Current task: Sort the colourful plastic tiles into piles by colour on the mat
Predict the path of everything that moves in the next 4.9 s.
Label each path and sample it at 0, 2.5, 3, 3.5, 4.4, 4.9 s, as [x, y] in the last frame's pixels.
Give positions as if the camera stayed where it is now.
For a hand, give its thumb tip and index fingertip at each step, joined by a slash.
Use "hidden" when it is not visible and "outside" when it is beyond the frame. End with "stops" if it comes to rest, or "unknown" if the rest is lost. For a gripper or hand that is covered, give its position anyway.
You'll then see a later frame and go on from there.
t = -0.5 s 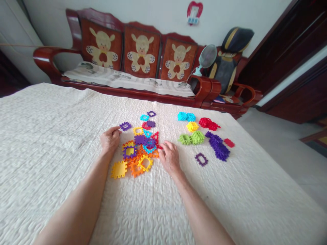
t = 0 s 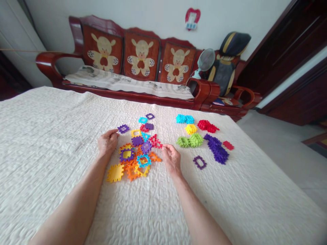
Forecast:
red triangle tile: [157, 143] [218, 126] [215, 126] [217, 127] hidden hidden
right hand: [164, 148]/[162, 147] [221, 127]/[220, 124] [219, 127]/[218, 125] [226, 124]/[225, 122] [158, 143]/[150, 136] [161, 140]/[156, 136]

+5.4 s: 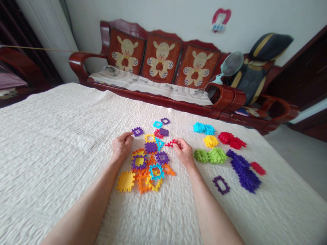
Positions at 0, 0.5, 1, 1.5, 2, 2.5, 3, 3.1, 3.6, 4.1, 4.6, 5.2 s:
red triangle tile: [171, 144] [170, 141] [164, 145] [156, 151] [170, 145] [168, 146] stops
solid purple square tile: [164, 132] [164, 132] [164, 132] [164, 132] [164, 132] [164, 132] [164, 132] [165, 132] [170, 136] stops
red square frame tile: [158, 133] [158, 133] [158, 133] [158, 133] [158, 133] [158, 133] [158, 133] [158, 133] [158, 133] [159, 132] [179, 162] [180, 166]
purple square frame tile: [139, 162] [139, 162] [139, 162] [139, 162] [139, 162] [139, 162] [139, 162] [139, 162] [139, 162] [139, 162] [139, 162] [122, 153]
left hand: [129, 137]/[133, 134] [129, 137]/[133, 134] [129, 137]/[134, 134] [129, 137]/[134, 134] [129, 137]/[133, 134] [129, 137]/[134, 134] [129, 136]/[134, 134] [130, 137]/[134, 133] [129, 137]/[134, 134] [130, 137]/[134, 134] [130, 137]/[134, 135] [132, 142]/[132, 141]
right hand: [174, 144]/[173, 141] [171, 143]/[171, 141] [166, 146]/[164, 144] [160, 151]/[157, 150] [170, 149]/[169, 140] [169, 141]/[165, 135] [168, 139]/[165, 132] [167, 137]/[164, 128] [168, 140]/[166, 135] [161, 131]/[161, 129] [179, 154]/[174, 152] [177, 173]/[182, 161]

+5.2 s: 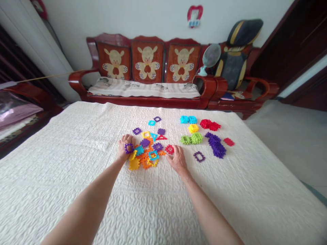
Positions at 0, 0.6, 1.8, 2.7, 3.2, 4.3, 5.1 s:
purple square frame tile: [129, 148] [137, 147] [141, 151] stops
right hand: [168, 154]/[171, 146] [170, 154]/[171, 146] [169, 153]/[174, 145] [169, 153]/[172, 146] [172, 155]/[173, 145] [174, 155]/[174, 145] [175, 154]/[175, 144]

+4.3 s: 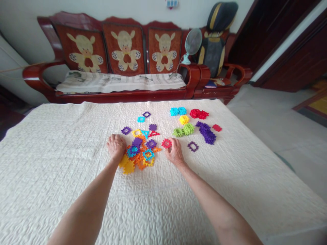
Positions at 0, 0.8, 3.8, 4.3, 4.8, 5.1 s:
red square frame tile: [167, 143] [167, 142] [229, 123] [218, 127] stops
right hand: [169, 149]/[168, 139] [170, 148]/[168, 138] [226, 130]/[233, 121] [215, 132]/[219, 124] [222, 135]/[226, 128] [211, 137]/[212, 131]

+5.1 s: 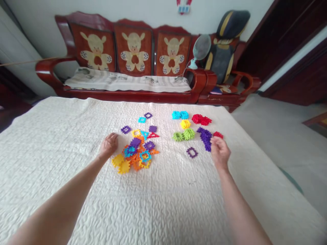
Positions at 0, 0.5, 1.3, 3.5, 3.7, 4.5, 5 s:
red triangle tile: [153, 135] [153, 136] [154, 136] [205, 121] hidden hidden hidden
right hand: [212, 144]/[213, 139] [157, 139]/[156, 136] [158, 139]/[157, 138] [208, 117]/[210, 117] [203, 118]/[205, 118] [135, 158]/[131, 152] [157, 159]/[156, 151]

